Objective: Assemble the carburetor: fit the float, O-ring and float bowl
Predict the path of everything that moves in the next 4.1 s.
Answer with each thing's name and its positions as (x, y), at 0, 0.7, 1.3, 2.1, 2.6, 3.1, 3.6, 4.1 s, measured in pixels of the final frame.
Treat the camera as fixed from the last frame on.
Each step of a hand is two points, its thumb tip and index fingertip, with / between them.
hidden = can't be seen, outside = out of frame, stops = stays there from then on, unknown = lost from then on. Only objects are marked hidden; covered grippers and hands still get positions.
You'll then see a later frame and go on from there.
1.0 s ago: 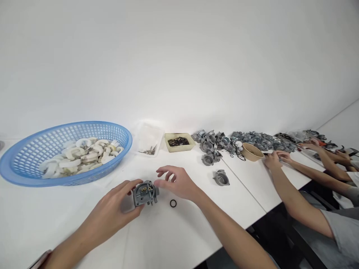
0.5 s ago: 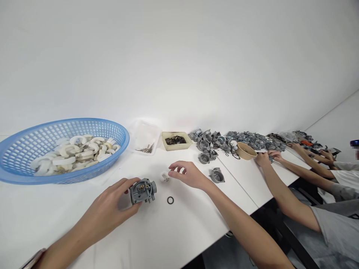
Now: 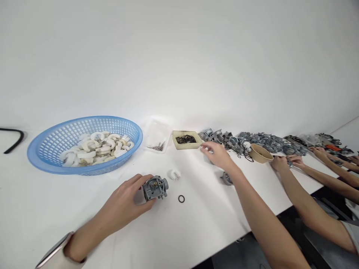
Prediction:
white plastic float: (174, 175) (174, 175) (174, 175) (174, 175) (174, 175) (174, 174) (161, 185) (157, 186)
right hand: (200, 151)/(198, 148) (209, 138)/(210, 135) (191, 161)/(193, 164) (166, 146)/(165, 145) (128, 141)/(126, 143) (171, 181)/(171, 174) (162, 194)/(147, 185) (164, 186)/(151, 172)

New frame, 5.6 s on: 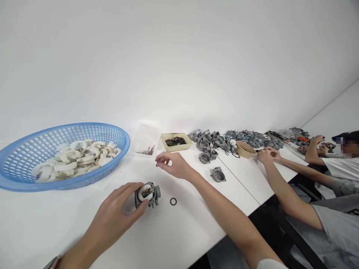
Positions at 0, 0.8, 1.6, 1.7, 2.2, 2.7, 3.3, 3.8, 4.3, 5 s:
right hand: (158, 163)/(155, 162) (156, 182)/(156, 182) (151, 181)/(150, 181) (150, 182)/(149, 182) (156, 182)/(151, 182) (154, 186)/(147, 190) (154, 185)/(150, 190) (152, 186)/(161, 191) (162, 170)/(165, 174) (164, 180)/(162, 184)

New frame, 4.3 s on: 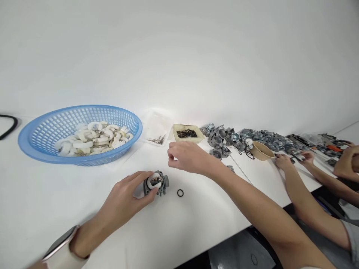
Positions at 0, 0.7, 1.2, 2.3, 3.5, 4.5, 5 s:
grey metal carburetor body: (156, 184) (156, 184) (157, 186) (158, 186) (155, 185) (227, 158) (247, 164)
white plastic float: (154, 181) (155, 180) (150, 182) (152, 181) (154, 181) (243, 158) hidden
left hand: (153, 186)/(154, 174) (154, 187)/(154, 175) (154, 187)/(155, 176) (154, 188)/(154, 177) (153, 187)/(154, 174) (142, 172)/(145, 166) (143, 172)/(145, 166)
right hand: (172, 160)/(175, 165) (172, 169)/(170, 173) (165, 169)/(164, 171) (164, 170)/(158, 173) (162, 186)/(160, 177) (234, 156)/(232, 153) unknown

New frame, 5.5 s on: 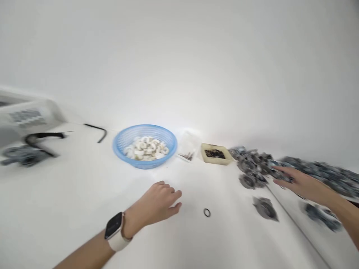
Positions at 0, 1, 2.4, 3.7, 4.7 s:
grey metal carburetor body: (22, 156) (0, 159) (187, 186) (187, 194) (188, 195)
left hand: (178, 199)/(177, 199) (41, 151)/(23, 153) (182, 191)/(182, 174) (190, 204)/(188, 186) (184, 184)/(181, 177)
right hand: (265, 173)/(263, 167) (204, 186)/(198, 182) (184, 199)/(186, 181) (182, 157)/(183, 153) (202, 167)/(200, 161)

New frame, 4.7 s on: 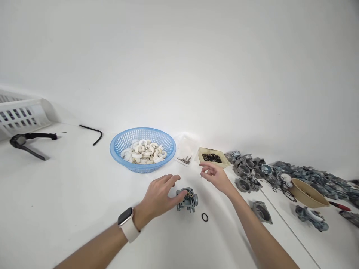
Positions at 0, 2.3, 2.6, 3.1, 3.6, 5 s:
white plastic float: hidden (182, 189) (188, 197) (190, 193) (189, 196) (188, 197)
small metal hinge pin: (201, 176) hidden hidden (203, 186) (199, 188) (195, 188)
left hand: (184, 190)/(181, 182) (184, 186)/(184, 185) (192, 193)/(199, 192) (197, 189)/(196, 187) (192, 204)/(193, 193) (188, 200)/(196, 193)
right hand: (202, 172)/(199, 166) (202, 184)/(199, 179) (202, 184)/(199, 179) (205, 181)/(203, 175) (201, 183)/(200, 178) (196, 187)/(194, 184)

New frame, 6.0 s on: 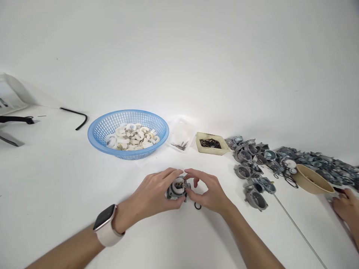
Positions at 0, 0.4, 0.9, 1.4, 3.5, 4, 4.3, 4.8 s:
grey metal carburetor body: (178, 189) (178, 189) (178, 188) (179, 189) hidden (332, 222) stops
white plastic float: (178, 186) (179, 186) (178, 185) (178, 186) hidden (339, 218) stops
grey metal carburetor body: (265, 185) (265, 185) (265, 185) (265, 185) (235, 175) (169, 193) (171, 187) (171, 188)
left hand: (178, 193)/(185, 174) (184, 195)/(183, 180) (180, 194)/(183, 180) (176, 198)/(178, 165) (176, 191)/(184, 177) (173, 211)/(179, 164) (179, 205)/(175, 175) (181, 201)/(177, 177)
right hand: (190, 188)/(185, 171) (190, 188)/(185, 171) (189, 190)/(184, 173) (178, 208)/(176, 173) (247, 168)/(229, 168) (179, 186)/(164, 192) (186, 186)/(179, 177) (181, 190)/(173, 183)

